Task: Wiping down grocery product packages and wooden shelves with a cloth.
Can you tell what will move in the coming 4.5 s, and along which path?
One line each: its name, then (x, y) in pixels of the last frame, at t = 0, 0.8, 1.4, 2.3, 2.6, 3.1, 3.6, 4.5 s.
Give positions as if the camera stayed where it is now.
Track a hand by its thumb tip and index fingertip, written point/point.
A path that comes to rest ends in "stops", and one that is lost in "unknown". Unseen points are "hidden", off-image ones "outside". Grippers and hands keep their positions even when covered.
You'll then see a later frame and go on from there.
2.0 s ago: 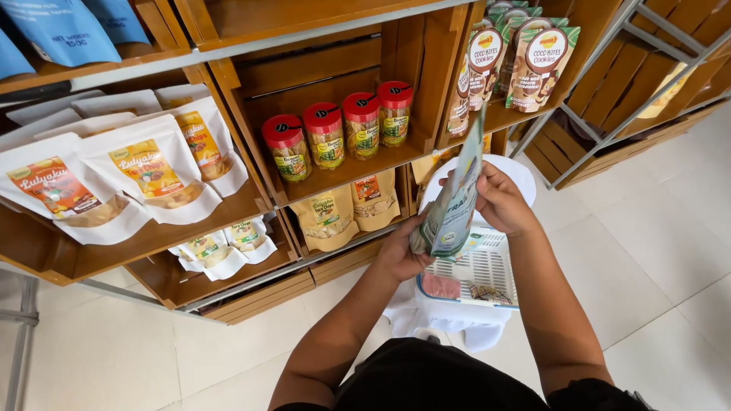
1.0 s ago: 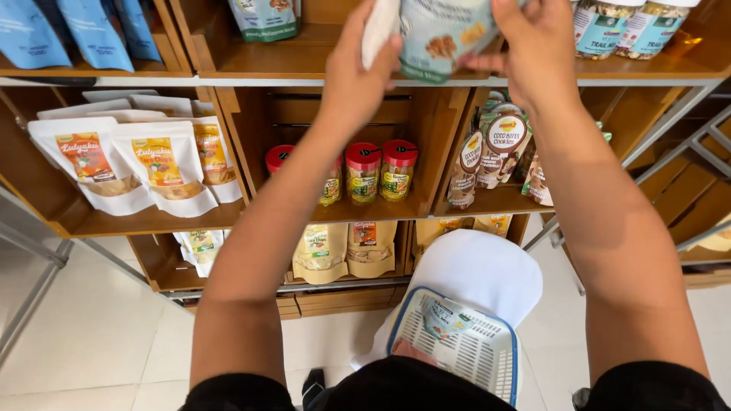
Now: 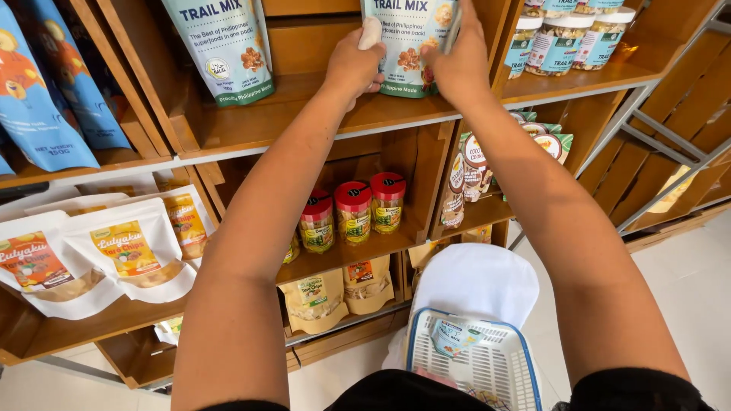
light blue trail mix pouch: (408, 34) (410, 33) (443, 83) hidden hidden hidden hidden hidden
light blue trail mix pouch: (453, 338) (453, 338) (453, 338) (453, 338) (453, 338) (453, 338) (468, 337) (516, 325)
white wiping cloth: (370, 34) (381, 54) (403, 90) (467, 319) (472, 340) (468, 345) (471, 344) (519, 325)
left hand: (379, 49)/(372, 32) (385, 69)/(373, 52) (412, 96)/(398, 71) (472, 317)/(465, 315) (470, 325)/(473, 332) (474, 339)/(464, 336) (476, 337)/(464, 337) (506, 335)/(520, 321)
right hand: (430, 52)/outside (408, 92)/(406, 65) (481, 166)/(474, 146) (513, 329)/(512, 325) (502, 358)/(504, 357) (484, 355)/(493, 347) (483, 335)/(478, 331) (558, 328)/(551, 325)

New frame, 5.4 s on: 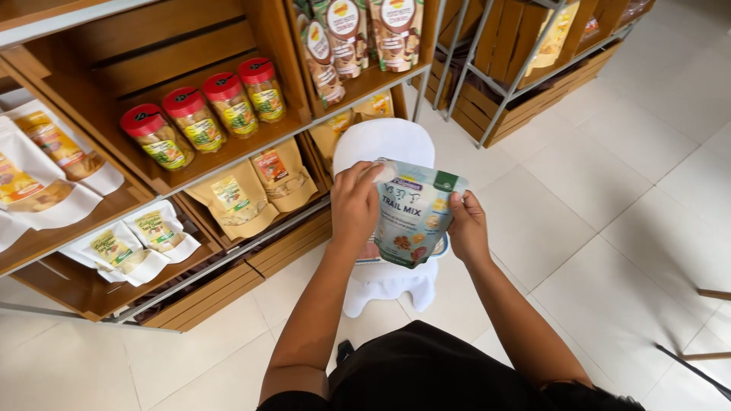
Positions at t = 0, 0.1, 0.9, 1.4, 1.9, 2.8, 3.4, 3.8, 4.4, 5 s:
light blue trail mix pouch: (413, 213) (443, 217) (507, 222) (483, 218) (428, 209) (378, 190) (362, 189) (401, 205) (472, 197) (476, 196)
white wiping cloth: (383, 172) (422, 181) (505, 210) (468, 210) (381, 209) (327, 215) (318, 221) (374, 249) (403, 201) (465, 168)
left hand: (372, 182)/(383, 164) (408, 193)/(419, 175) (502, 228)/(521, 216) (468, 225)/(485, 217) (376, 220)/(381, 199) (326, 235)/(329, 217) (321, 219)/(317, 207) (370, 222)/(379, 225) (413, 202)/(401, 195) (465, 183)/(468, 164)
right hand: (458, 195)/(449, 192) (489, 198)/(480, 197) (550, 211)/(540, 210) (529, 205)/(520, 203) (477, 200)/(469, 199) (424, 191)/(419, 188) (406, 200)/(402, 196) (413, 189)/(431, 158) (498, 188)/(503, 187) (503, 189)/(503, 191)

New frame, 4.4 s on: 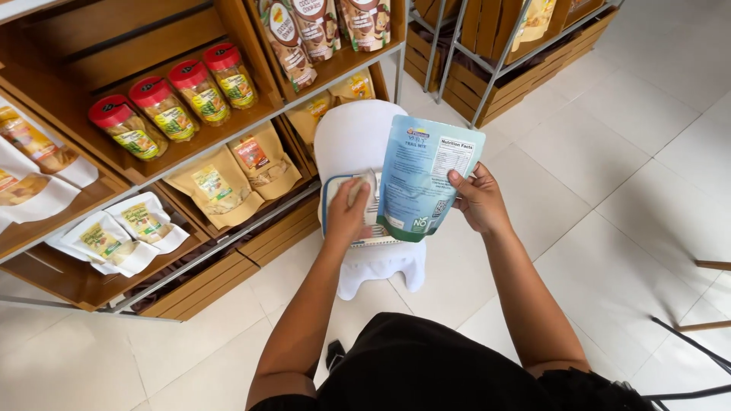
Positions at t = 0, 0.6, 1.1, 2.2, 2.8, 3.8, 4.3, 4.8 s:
light blue trail mix pouch: (425, 178) (434, 178) (426, 183) (319, 144) (292, 139) (245, 120) (223, 58) outside
white wiping cloth: (362, 186) (413, 149) (416, 141) (314, 207) (234, 200) (251, 178) (202, 137) outside
left hand: (370, 186)/(361, 180) (413, 164)/(415, 144) (412, 151)/(413, 127) (308, 216)/(315, 207) (224, 199)/(227, 190) (237, 136)/(261, 150) (187, 119)/(199, 126) outside
right hand: (449, 169)/(455, 168) (458, 170)/(459, 172) (446, 170)/(445, 172) (355, 146)/(356, 150) (327, 151)/(329, 154) (244, 95)/(234, 80) (234, 36)/(238, 28) outside

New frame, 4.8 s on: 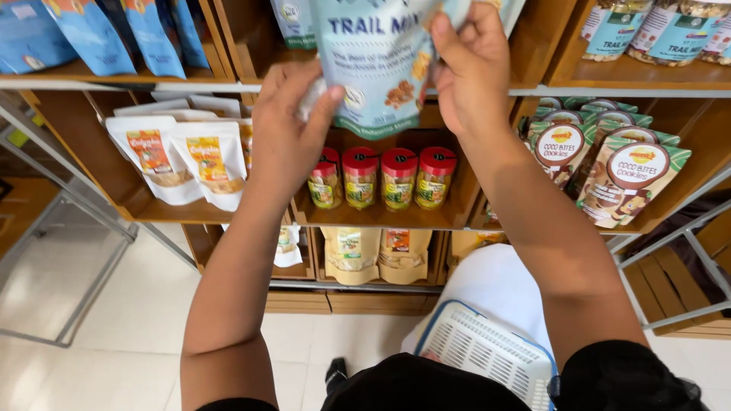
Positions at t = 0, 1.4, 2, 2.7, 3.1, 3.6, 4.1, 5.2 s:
light blue trail mix pouch: (379, 51) outside outside (322, 35) stops
white wiping cloth: (312, 98) outside (294, 12) (388, 125) (496, 267) (529, 337) (519, 370) (521, 366)
left hand: (338, 93)/(326, 63) (270, 1)/outside (299, 52)/(298, 19) (393, 127)/(389, 98) (493, 262)/(499, 255) (524, 336)/(531, 327) (513, 377)/(522, 361) (517, 375)/(524, 358)
right hand: (442, 27)/(450, 9) (347, 11)/outside (317, 52)/outside (425, 164)/(425, 136) (494, 273)/(491, 249) (517, 343)/(517, 331) (525, 377)/(523, 365) (525, 378)/(526, 373)

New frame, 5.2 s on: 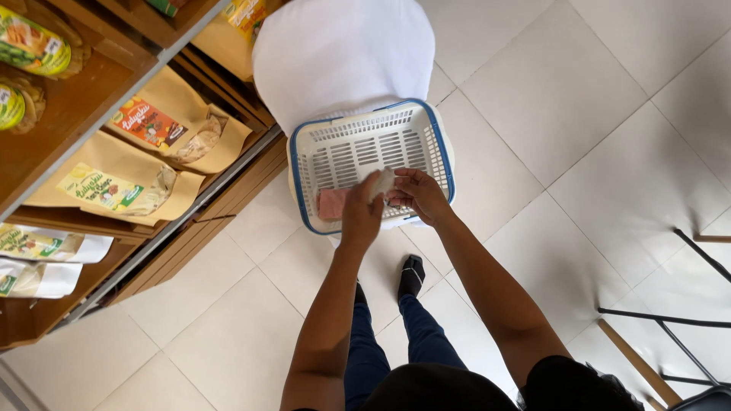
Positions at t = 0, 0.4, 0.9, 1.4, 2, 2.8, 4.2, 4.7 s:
white wiping cloth: (380, 184) (332, 186) (323, 193) (327, 204) (280, 304) (333, 306) (372, 181) (361, 184)
pink cloth: (332, 203) (332, 203) (357, 201) (379, 190) (297, 322) (358, 358) (406, 177) (401, 172)
left hand: (382, 197)/(378, 173) (338, 193)/(327, 173) (329, 203)/(318, 183) (333, 217)/(322, 186) (286, 320)/(279, 284) (338, 319)/(331, 295) (378, 190)/(363, 168) (367, 192)/(352, 169)
right hand: (396, 183)/(396, 174) (374, 196)/(379, 188) (365, 200)/(371, 192) (388, 180)/(396, 179) (350, 249)/(367, 213) (398, 273)/(415, 223) (412, 172)/(416, 156) (410, 169)/(414, 153)

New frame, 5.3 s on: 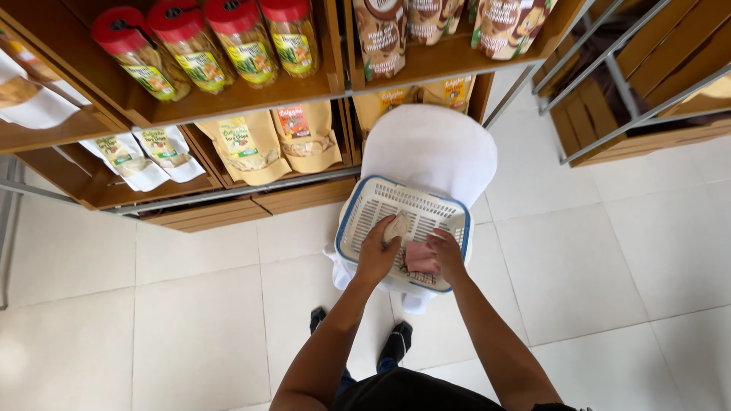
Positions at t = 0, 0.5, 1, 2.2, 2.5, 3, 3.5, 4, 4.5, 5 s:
white wiping cloth: (395, 229) (310, 206) (176, 138) outside outside outside outside outside outside outside
pink cloth: (420, 257) (399, 289) (399, 289) hidden hidden hidden hidden hidden hidden hidden
left hand: (397, 238)/(394, 214) (315, 216)/(310, 193) (181, 152)/(170, 113) outside outside outside outside outside outside outside
right hand: (431, 241)/(436, 228) (369, 207)/(368, 192) (291, 98)/(298, 54) outside outside outside outside outside outside outside

